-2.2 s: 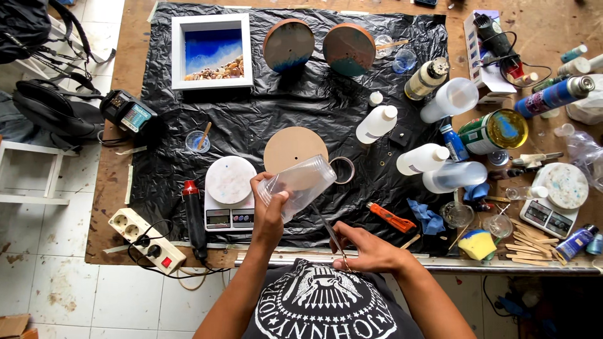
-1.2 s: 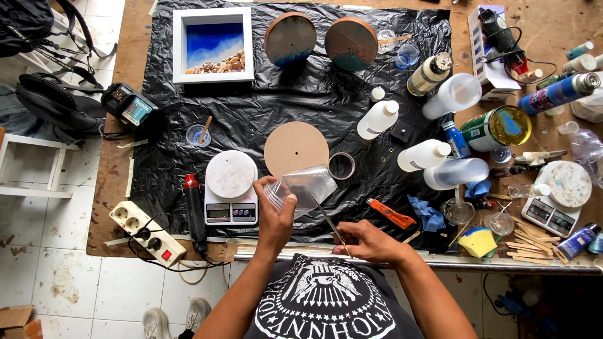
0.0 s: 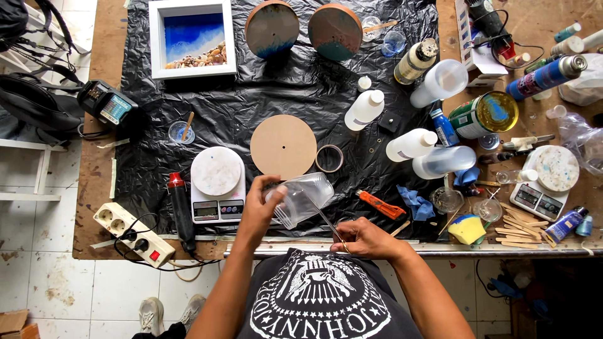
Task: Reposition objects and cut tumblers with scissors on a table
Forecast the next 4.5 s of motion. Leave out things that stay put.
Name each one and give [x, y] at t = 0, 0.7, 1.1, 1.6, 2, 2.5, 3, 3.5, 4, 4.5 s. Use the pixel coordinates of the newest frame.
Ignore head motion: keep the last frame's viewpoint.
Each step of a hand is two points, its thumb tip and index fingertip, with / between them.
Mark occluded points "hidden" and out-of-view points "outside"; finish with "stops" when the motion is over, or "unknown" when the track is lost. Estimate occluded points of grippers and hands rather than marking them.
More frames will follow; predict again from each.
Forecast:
clear plastic tumbler: [302, 199] [310, 198] [309, 200] [310, 199] [312, 201] [312, 204] [317, 202] [318, 201] [314, 214] [332, 209]
metal scissors: [332, 228] [341, 225] [341, 227] [339, 223] [340, 222] [337, 221] [335, 216] [332, 211] [329, 207] [368, 195]
left hand: [288, 190]/[282, 181] [302, 194]/[300, 193] [300, 199]/[297, 200] [300, 196]/[296, 198] [302, 197]/[301, 198] [304, 200]/[305, 201] [308, 198]/[309, 200] [308, 197]/[309, 199] [310, 202]/[310, 203] [326, 183]/[331, 177]
right hand: [331, 246]/[339, 245] [340, 248]/[342, 238] [340, 248]/[352, 244] [334, 242]/[350, 237] [335, 237]/[351, 232] [330, 235]/[345, 230] [326, 231]/[339, 229] [325, 224]/[338, 225] [326, 223]/[337, 225] [342, 208]/[348, 197]

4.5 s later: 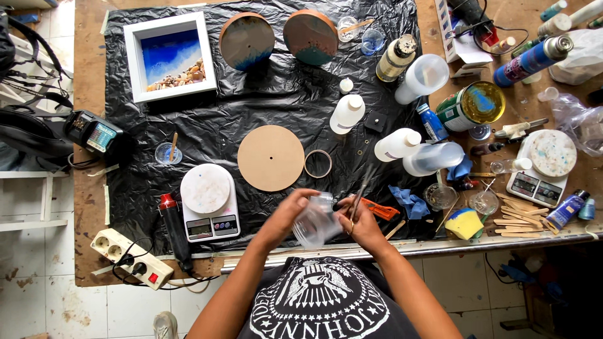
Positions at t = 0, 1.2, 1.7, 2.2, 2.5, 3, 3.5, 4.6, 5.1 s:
clear plastic tumbler: [315, 226] [312, 222] [304, 221] [344, 222] [542, 196] [513, 201] stops
metal scissors: [356, 203] [351, 176] stops
clear tumbler bottom piece: [323, 201] [323, 201] [323, 201] [323, 201] [319, 191] [313, 193] [306, 196] stops
stack of clear plastic tumblers: [432, 159] [432, 159] [432, 159] [432, 159] [432, 159] [433, 159] [417, 200] [404, 196] [427, 168]
clear plastic tumbler: hidden hidden hidden hidden hidden hidden hidden [420, 239] [425, 208]
left hand: [309, 198]/[316, 190] [311, 199]/[315, 193] [310, 213]/[307, 198] [332, 207]/[330, 191] [322, 209]/[319, 197] [322, 212]/[315, 192] [392, 231]/[372, 172] [383, 227]/[376, 181] [367, 229]/[366, 207]
right hand: [333, 217]/[340, 204] [353, 202]/[368, 176] [362, 204]/[369, 169] [347, 235]/[353, 205] [527, 196]/[569, 199] [434, 166]/[466, 136] [454, 190]/[455, 174] [436, 206]/[434, 177] [443, 186]/[472, 163]

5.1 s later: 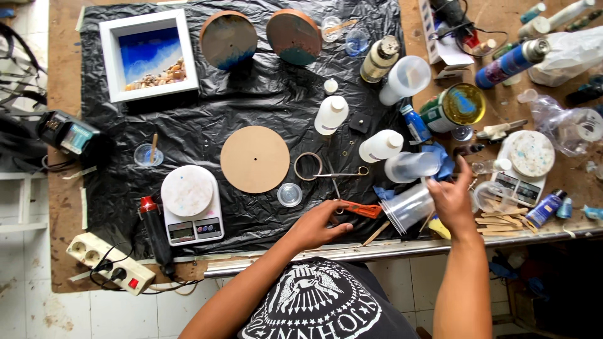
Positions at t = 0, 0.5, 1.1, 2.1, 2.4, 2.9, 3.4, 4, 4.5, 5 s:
metal scissors: [336, 176] [337, 179] [337, 174] [350, 221] [320, 225] [317, 227] [316, 224] [306, 218] stops
clear plastic tumbler: [409, 207] [288, 211] [271, 209] [274, 197] [280, 196] [279, 200] [274, 195] [273, 187] stops
left hand: [351, 228]/[350, 207] [292, 221]/[287, 215] [277, 206]/[277, 204] [272, 195]/[271, 194] [275, 196]/[273, 193] [274, 199]/[269, 197] [262, 188]/[257, 176] [264, 197]/[253, 185] [263, 198]/[256, 185] [263, 198]/[258, 185]
right hand: [426, 185]/[454, 161] [334, 201]/[343, 175] [342, 205]/[348, 174] [352, 235]/[346, 221] [327, 249]/[330, 232] [319, 251]/[327, 234] [323, 245]/[321, 238] [310, 242]/[312, 231] [308, 243]/[307, 230] [306, 240]/[306, 232]

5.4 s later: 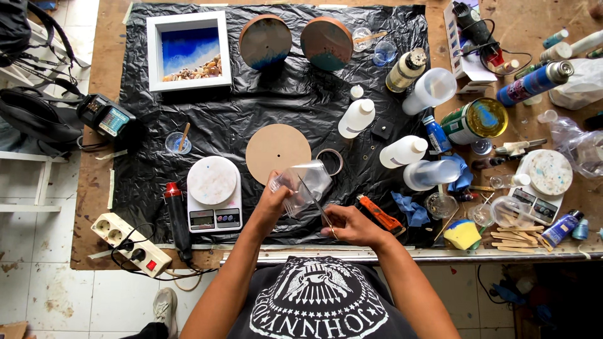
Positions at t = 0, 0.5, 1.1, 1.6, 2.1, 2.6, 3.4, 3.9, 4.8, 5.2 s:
metal scissors: [323, 214] [326, 218] [340, 223] [351, 199] [340, 190] [126, 177] [110, 190] [118, 197] stops
clear plastic tumbler: [302, 186] [311, 196] [332, 202] [336, 204] [370, 194] [397, 199] [393, 196] [374, 201] [330, 198] [329, 198]
left hand: [292, 192]/[287, 183] [300, 199]/[297, 192] [322, 202]/[321, 196] [342, 195]/[325, 193] [348, 202]/[352, 195] [138, 188]/[142, 189] [114, 199]/[113, 202] [269, 207]/[270, 194] [292, 196]/[289, 198] [293, 197]/[289, 200]
right hand: [322, 233]/[323, 226] [326, 236]/[330, 232] [339, 234]/[342, 232] [350, 225]/[351, 227] [337, 210]/[343, 205] [366, 196]/[366, 186] [381, 207]/[390, 190] [381, 199]/[378, 191] [329, 195]/[331, 179] [327, 197]/[327, 185]

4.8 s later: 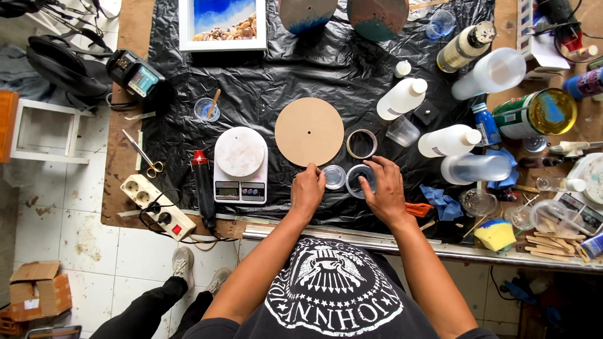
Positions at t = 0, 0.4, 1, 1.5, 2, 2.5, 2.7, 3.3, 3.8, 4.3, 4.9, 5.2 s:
clear plastic tumbler: [361, 181] [359, 181] [356, 192] [358, 191] [357, 194] [356, 191] [367, 195] [380, 206] stops
green tin can with gold lid: [535, 114] [535, 114] [535, 114] [535, 114] [535, 114] [535, 114] [535, 114] [535, 114] [535, 114] [535, 114] [559, 105] [573, 97]
left hand: [320, 175]/[317, 176] [321, 176]/[317, 179] [323, 169]/[318, 171] [326, 172]/[320, 177] [330, 174]/[318, 179] [360, 194]/[353, 179] [368, 190]/[368, 179] [436, 188]/[432, 180] [537, 186]/[552, 173] [544, 174]/[559, 161] [548, 127]/outside [557, 121]/outside
right hand: [361, 178]/[366, 162] [358, 179]/[359, 168] [371, 187]/[371, 184] [373, 189]/[373, 185] [375, 193]/[374, 188] [376, 194]/[374, 190] [392, 199]/[390, 194] [540, 230]/[534, 221] [596, 197]/outside [546, 172]/[560, 165] [522, 182]/[542, 172] [519, 176]/[538, 163]

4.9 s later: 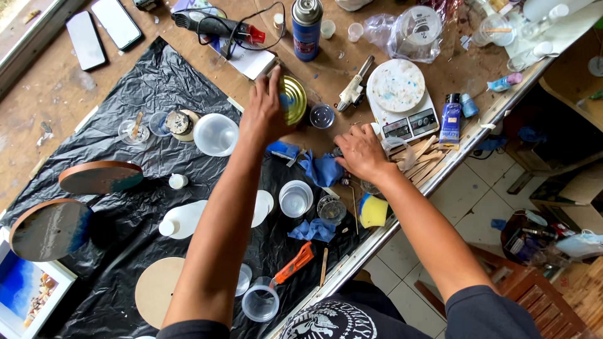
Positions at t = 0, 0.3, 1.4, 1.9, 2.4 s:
stack of clear plastic tumblers: [296, 199] [296, 199] [304, 204] [286, 169] [275, 173]
left hand: [293, 129]/[275, 66] [289, 125]/[275, 69] [318, 227]/[308, 184] [273, 174]/[283, 155] [289, 218]/[283, 210]
right hand: [339, 160]/[340, 143] [323, 172]/[321, 154] [328, 225]/[326, 199] [338, 224]/[340, 196] [347, 233]/[351, 211]

